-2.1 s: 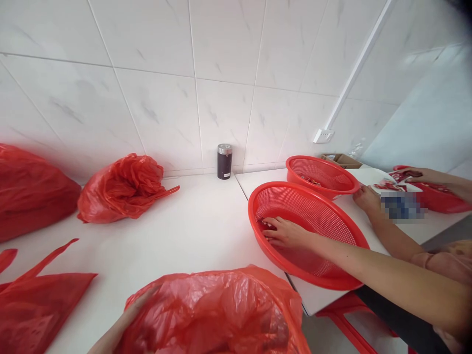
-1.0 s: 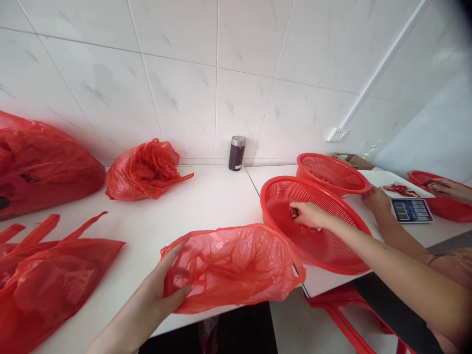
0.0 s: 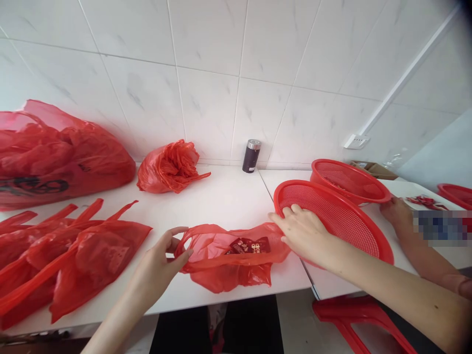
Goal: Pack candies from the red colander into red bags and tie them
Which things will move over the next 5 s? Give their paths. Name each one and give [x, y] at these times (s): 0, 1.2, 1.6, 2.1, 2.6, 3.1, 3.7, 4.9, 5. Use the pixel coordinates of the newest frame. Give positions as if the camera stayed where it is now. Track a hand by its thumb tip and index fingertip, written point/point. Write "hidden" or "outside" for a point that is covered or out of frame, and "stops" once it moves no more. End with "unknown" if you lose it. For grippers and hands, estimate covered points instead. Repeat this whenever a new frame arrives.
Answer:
red plastic bag: [232, 256] [210, 214] [204, 246] [207, 228] [211, 238] [208, 239] [215, 238] [194, 235] [181, 236]
left hand: [191, 248]/[188, 232] [192, 166]/[196, 152] [215, 175]/[210, 195] [211, 210]/[216, 212] [202, 206]/[213, 200] [179, 223]/[186, 225] [198, 221]/[200, 222] [174, 220]/[178, 222] [154, 220]/[161, 222]
right hand: [287, 234]/[273, 221] [240, 150]/[243, 146] [207, 172]/[205, 165] [223, 185]/[213, 179] [222, 197]/[225, 210] [222, 211]/[229, 211] [226, 217]/[227, 220] [238, 215]/[243, 213] [236, 217]/[241, 214]

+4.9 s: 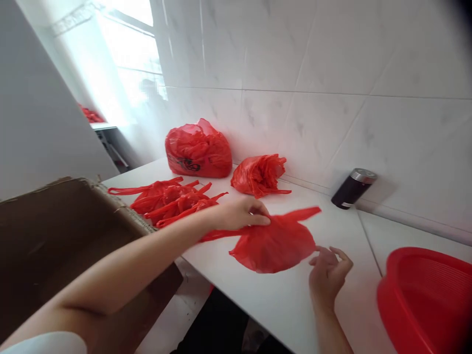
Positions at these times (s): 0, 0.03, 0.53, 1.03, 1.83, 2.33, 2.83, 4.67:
red plastic bag: [273, 244] [265, 239] [63, 251] [91, 231] [99, 218] hidden hidden hidden
tied red candy bag: [151, 196] [151, 196] [151, 196] [151, 196] [144, 180] [73, 237] [98, 229] hidden
left hand: [267, 222]/[267, 225] [256, 215]/[257, 218] [70, 230]/[71, 233] [86, 218]/[83, 219] [148, 176]/[147, 178] [78, 223]/[82, 228] [98, 205]/[95, 205] [114, 183]/[114, 180]
right hand: [322, 252]/[328, 252] [318, 252]/[325, 251] [157, 269]/[145, 253] [162, 265]/[153, 249] [158, 266]/[154, 251] [159, 263]/[154, 249] [158, 264]/[154, 250] [154, 262]/[155, 250]

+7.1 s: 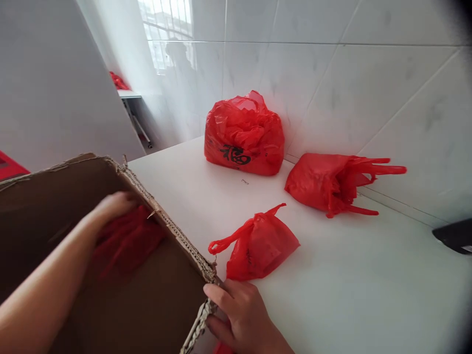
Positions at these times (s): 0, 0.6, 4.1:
tied red candy bag: [262, 247] [237, 204] hidden
small red bag stuffed with empty bags: [326, 183] [326, 183] [358, 221]
left hand: [145, 193]/[143, 193] [242, 196]/[242, 198] [348, 217]/[355, 186]
right hand: [207, 318]/[204, 292] [206, 320]/[205, 288] [432, 245]/[418, 236]

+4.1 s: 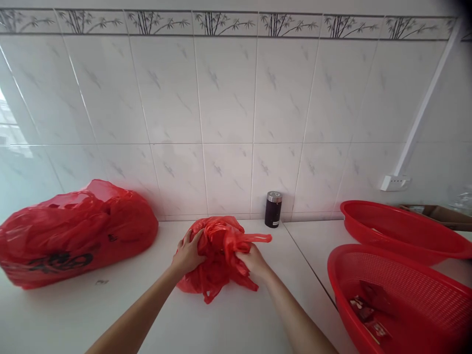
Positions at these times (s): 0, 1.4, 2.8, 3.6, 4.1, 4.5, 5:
small red bag stuffed with empty bags: [210, 256] [208, 250] [192, 231] stops
bunch of crumpled red bags: [237, 246] hidden [289, 257] stops
red plastic bag: hidden hidden hidden [311, 304] [279, 329] outside outside
dark red candy packet: hidden hidden [280, 232] [384, 293] outside stops
left hand: [204, 256]/[202, 228] [199, 256]/[199, 231] [200, 231]/[193, 213] [272, 320]/[261, 303] [264, 318]/[271, 333] [200, 331]/outside outside/[190, 337]

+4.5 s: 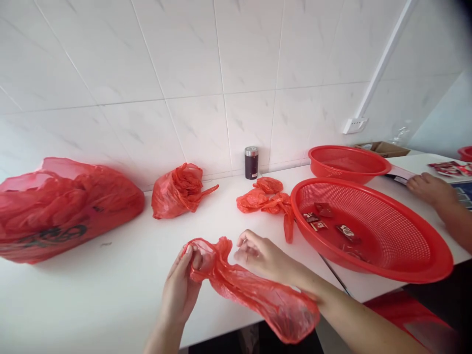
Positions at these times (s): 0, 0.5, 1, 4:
red plastic bag: [254, 292] [235, 263] [235, 259] [260, 257]
handful of wrapped candies: [318, 217] [318, 217] [318, 217] [320, 228]
left hand: [193, 246]/[192, 268] [192, 263]/[189, 255] [198, 257]/[208, 252] [236, 266]/[234, 246]
right hand: [239, 264]/[238, 254] [268, 219]/[266, 214] [274, 255]/[256, 250] [318, 236]/[314, 230]

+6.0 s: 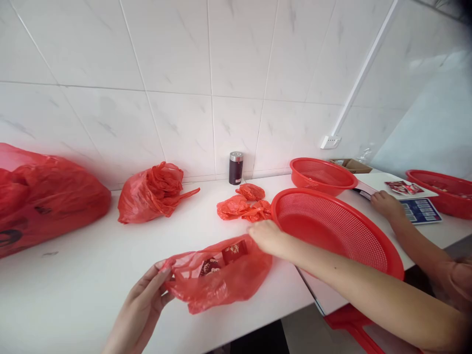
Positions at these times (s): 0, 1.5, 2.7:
red plastic bag: [218, 274] [201, 242] [181, 277]

